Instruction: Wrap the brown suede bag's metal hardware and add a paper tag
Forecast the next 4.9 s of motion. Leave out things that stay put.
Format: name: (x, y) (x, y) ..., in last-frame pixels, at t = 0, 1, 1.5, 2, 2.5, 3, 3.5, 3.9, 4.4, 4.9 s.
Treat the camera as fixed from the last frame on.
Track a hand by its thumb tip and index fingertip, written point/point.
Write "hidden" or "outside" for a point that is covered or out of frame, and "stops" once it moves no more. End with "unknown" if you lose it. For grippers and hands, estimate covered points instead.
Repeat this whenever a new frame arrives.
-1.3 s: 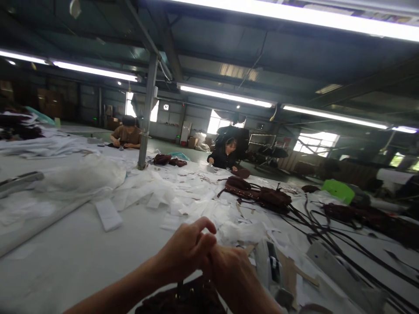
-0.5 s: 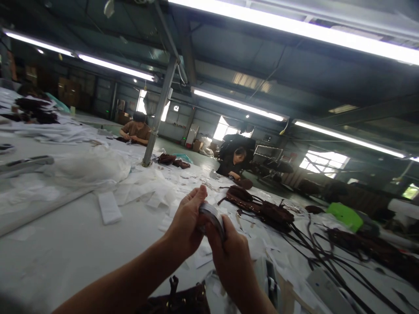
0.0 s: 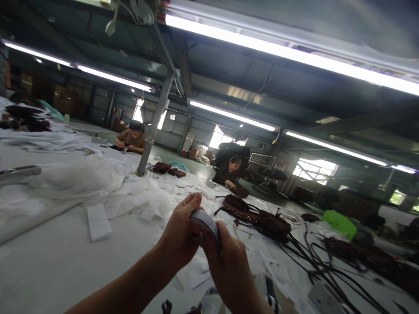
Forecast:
coiled strap in translucent wrap: (205, 227) (208, 224) (209, 234) (179, 210) (186, 231) (194, 237) (198, 241) (198, 245) (190, 246) (189, 241)
left hand: (203, 192)/(203, 202) (203, 186)/(196, 201) (217, 204)/(209, 208) (181, 182)/(174, 182) (191, 201)/(184, 203) (195, 204)/(188, 209) (200, 209)/(193, 217) (200, 213)/(193, 220) (195, 210)/(187, 213) unknown
right hand: (207, 232)/(208, 238) (210, 225)/(212, 236) (203, 237)/(211, 234) (213, 266)/(218, 237) (192, 249)/(196, 244) (200, 237)/(200, 246) (201, 238)/(201, 251) (199, 239)/(197, 242) (208, 238)/(205, 243) (199, 243)/(194, 240)

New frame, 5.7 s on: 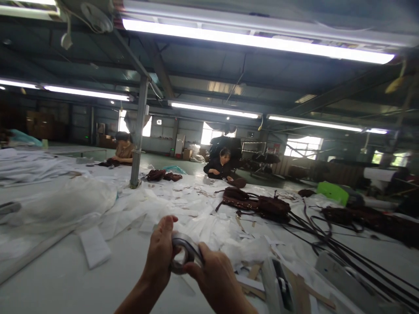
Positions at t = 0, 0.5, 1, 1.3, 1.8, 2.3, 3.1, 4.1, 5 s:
coiled strap in translucent wrap: (185, 252) (191, 264) (198, 263) (194, 277) (186, 243) (181, 248) (194, 247) (196, 255) (167, 246)
left hand: (175, 216)/(179, 222) (191, 231)/(195, 229) (179, 235)/(192, 240) (190, 241)/(194, 245) (182, 213)/(179, 222) unknown
right hand: (183, 264)/(192, 261) (192, 260)/(198, 263) (200, 253)/(203, 264) (197, 265)/(200, 271) (188, 256)/(195, 261) (186, 258)/(189, 256) (197, 257)/(200, 258) (199, 252)/(196, 258) (205, 275)/(203, 303)

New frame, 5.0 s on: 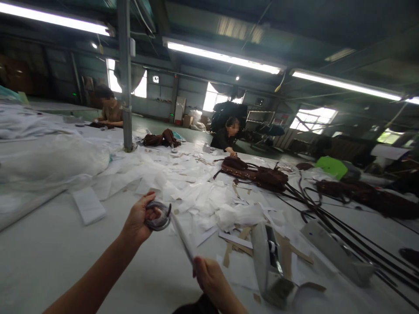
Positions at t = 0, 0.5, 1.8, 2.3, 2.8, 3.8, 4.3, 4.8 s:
coiled strap in translucent wrap: (158, 216) (170, 219) (193, 240) (188, 244) (181, 229) (187, 255) (192, 254) (177, 272)
left hand: (158, 193)/(153, 191) (173, 193)/(166, 193) (193, 213)/(189, 212) (198, 218)/(195, 221) (182, 196)/(176, 202) (197, 222)/(197, 227) (190, 218)/(193, 224) (186, 256)/(175, 267)
right hand: (202, 247)/(197, 269) (187, 232)/(192, 211) (198, 239)/(195, 241) (190, 247)/(186, 230) (198, 230)/(195, 236) (182, 265)/(188, 228) (194, 246)/(197, 252) (182, 270)/(187, 265)

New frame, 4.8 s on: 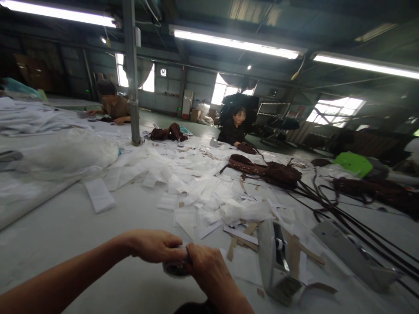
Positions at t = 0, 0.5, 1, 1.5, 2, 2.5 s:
coiled strap in translucent wrap: (177, 264) (179, 266) (175, 275) (171, 291) (174, 285) (167, 270)
left hand: (186, 250)/(175, 260) (185, 240)/(175, 259) (174, 251)/(167, 265) (165, 270)/(164, 286) (169, 272)/(168, 287) (164, 255)/(166, 269)
right hand: (184, 262)/(189, 259) (185, 256)/(190, 255) (204, 247)/(199, 247) (172, 288)/(181, 281) (170, 296)/(180, 282) (240, 233)/(236, 229)

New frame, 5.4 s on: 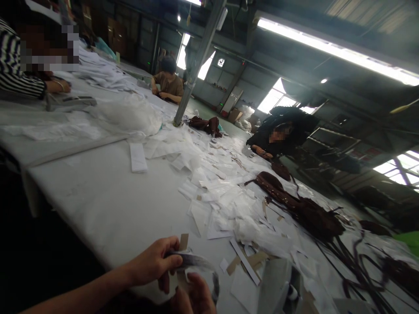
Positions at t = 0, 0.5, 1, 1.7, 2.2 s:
coiled strap in translucent wrap: (187, 262) (180, 269) (179, 273) (182, 283) (168, 275)
small brown paper strip: (184, 242) (189, 259) (187, 258) hidden hidden
left hand: (185, 255)/(178, 257) (182, 273)/(188, 271) (182, 273)/(188, 271) (173, 288)/(186, 265) (167, 285)/(163, 294)
right hand: (183, 283)/(188, 272) (193, 272)/(186, 268) (187, 264)/(188, 259) (190, 277)/(187, 278) (182, 274)/(177, 283)

